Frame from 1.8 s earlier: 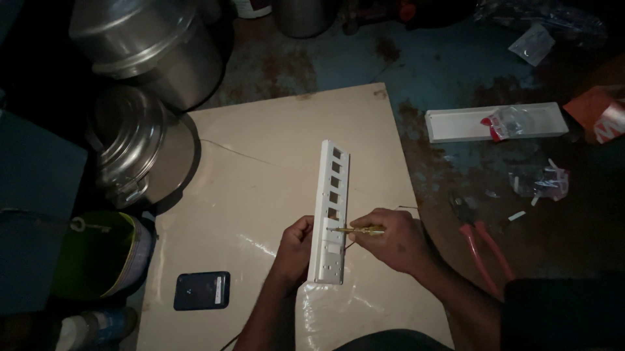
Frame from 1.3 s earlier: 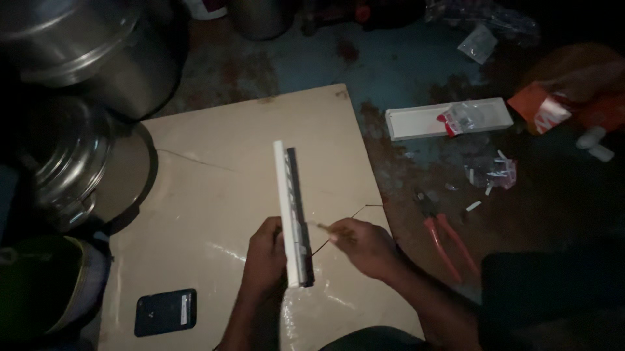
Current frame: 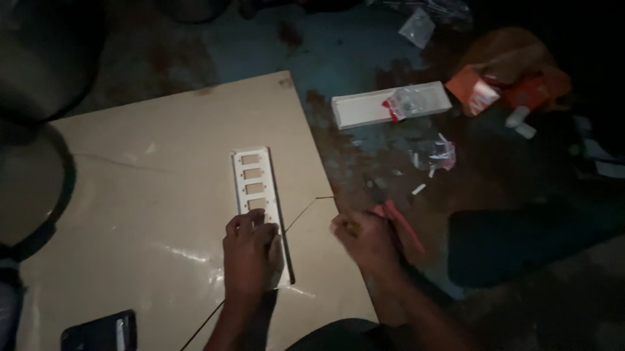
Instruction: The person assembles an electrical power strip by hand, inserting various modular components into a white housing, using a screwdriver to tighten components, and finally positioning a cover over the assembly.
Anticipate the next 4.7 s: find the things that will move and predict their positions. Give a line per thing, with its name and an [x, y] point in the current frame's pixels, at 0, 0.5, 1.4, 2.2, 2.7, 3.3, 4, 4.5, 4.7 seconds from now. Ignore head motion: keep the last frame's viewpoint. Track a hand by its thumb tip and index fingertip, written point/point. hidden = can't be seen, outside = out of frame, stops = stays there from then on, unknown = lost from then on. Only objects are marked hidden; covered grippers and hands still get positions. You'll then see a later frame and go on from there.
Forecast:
white switchboard plate: [260, 213] [244, 221] [250, 216] stops
yellow tester screwdriver: [344, 225] hidden hidden [279, 211] [260, 217] [260, 213] [267, 217] [267, 242] [262, 232]
left hand: [275, 242]/[273, 227] [242, 237]/[212, 224] [232, 229]/[215, 225] [245, 235]/[226, 225] stops
right hand: [335, 227]/[339, 224] [396, 223]/[400, 221] [412, 227]/[416, 223] [275, 227]/[281, 218] [263, 231]/[265, 220] [263, 230]/[265, 218] [272, 232]/[268, 225] [270, 249]/[277, 246] [266, 248]/[264, 231]

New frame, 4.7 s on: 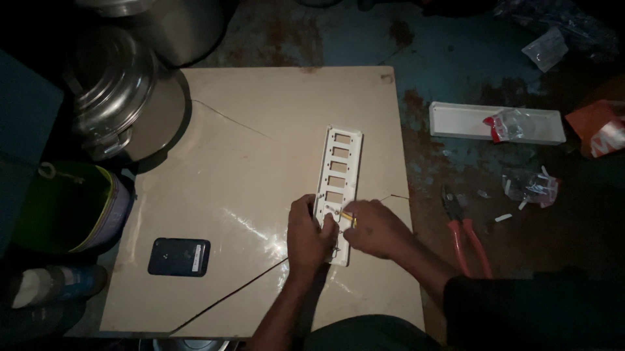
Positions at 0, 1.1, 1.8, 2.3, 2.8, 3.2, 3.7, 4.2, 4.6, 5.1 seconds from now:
white switchboard plate: [336, 195] [336, 198] [336, 169] [342, 190] [344, 179] [340, 183] [342, 185] stops
yellow tester screwdriver: [346, 216] [364, 204] [365, 199] [367, 199] [375, 219] [371, 196] stops
left hand: [330, 218]/[312, 198] [330, 218]/[313, 199] [360, 237]/[339, 185] [322, 233]/[340, 190] [331, 202]/[343, 198] [341, 207]/[343, 198] [339, 208]/[342, 201] [335, 210]/[343, 202] [341, 214]/[345, 205] [328, 204]/[345, 203]
right hand: [347, 231]/[348, 216] [347, 226]/[364, 230] [344, 199]/[350, 200] [349, 201]/[352, 203] [353, 193]/[351, 201] [350, 203]/[349, 204] [354, 199]/[352, 209] stops

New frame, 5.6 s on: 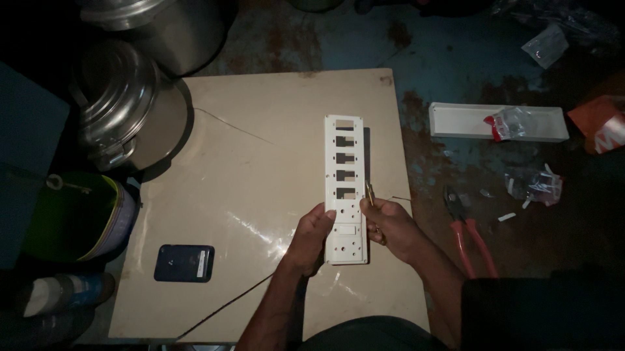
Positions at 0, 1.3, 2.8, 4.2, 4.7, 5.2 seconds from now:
white switchboard plate: [346, 189] [346, 189] [345, 186] [354, 198] stops
yellow tester screwdriver: [372, 202] [375, 196] [374, 220] [377, 221] [373, 224] [372, 224]
left hand: [333, 211]/[347, 206] [340, 215]/[340, 211] [342, 213]/[334, 204] [346, 223]/[333, 207] stops
right hand: [361, 201]/[356, 214] [358, 198]/[356, 211] [359, 222]/[365, 212] [362, 221]/[377, 222] [361, 226]/[373, 218] [363, 228]/[376, 223]

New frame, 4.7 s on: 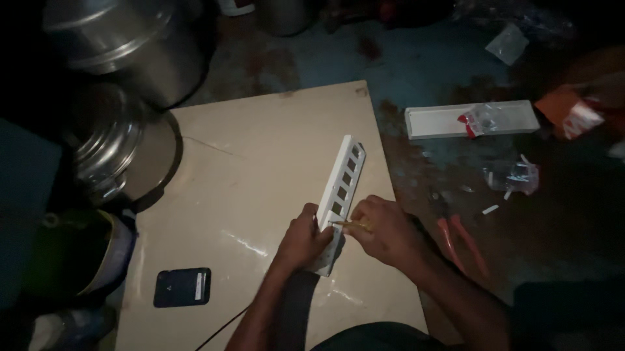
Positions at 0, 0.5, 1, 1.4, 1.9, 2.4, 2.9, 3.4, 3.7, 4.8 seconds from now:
right hand: [344, 229]/[355, 219] [346, 230]/[359, 224] [350, 227]/[364, 226] [349, 228]/[361, 229] [344, 226]/[353, 220] [346, 225]/[362, 230] [344, 228]/[354, 223] stops

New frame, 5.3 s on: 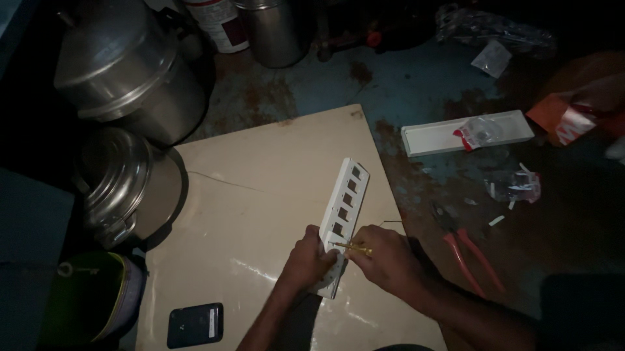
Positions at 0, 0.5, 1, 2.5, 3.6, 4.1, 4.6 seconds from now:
yellow tester screwdriver: [355, 248] [347, 244] [347, 244] [345, 246] [339, 246] [335, 245] [334, 244]
right hand: [347, 254]/[358, 247] [345, 250]/[351, 245] [345, 251]/[359, 245] [350, 255]/[356, 250] [346, 256]/[350, 251] stops

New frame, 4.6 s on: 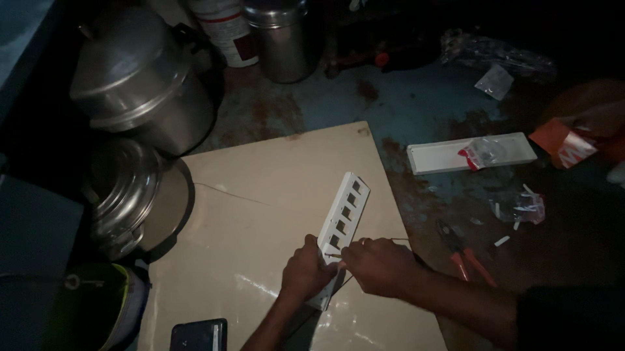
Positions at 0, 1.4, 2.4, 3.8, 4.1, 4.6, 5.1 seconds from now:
white switchboard plate: [334, 238] [332, 236] [326, 225] [369, 244] [370, 249] [378, 255] [379, 256]
yellow tester screwdriver: [341, 256] [335, 256] [364, 261] [423, 297] [423, 287] [423, 271] [429, 295]
left hand: [340, 267]/[317, 248] [336, 264]/[313, 249] [331, 252]/[317, 243] [368, 269]/[368, 261] [377, 277]/[371, 264] [378, 303]/[376, 271] [382, 300]/[377, 275]
right hand: [350, 269]/[356, 263] [345, 268]/[348, 261] [349, 264]/[354, 262] [391, 256]/[388, 264] [388, 256]/[387, 266] [396, 261]/[394, 269] [401, 277]/[392, 270]

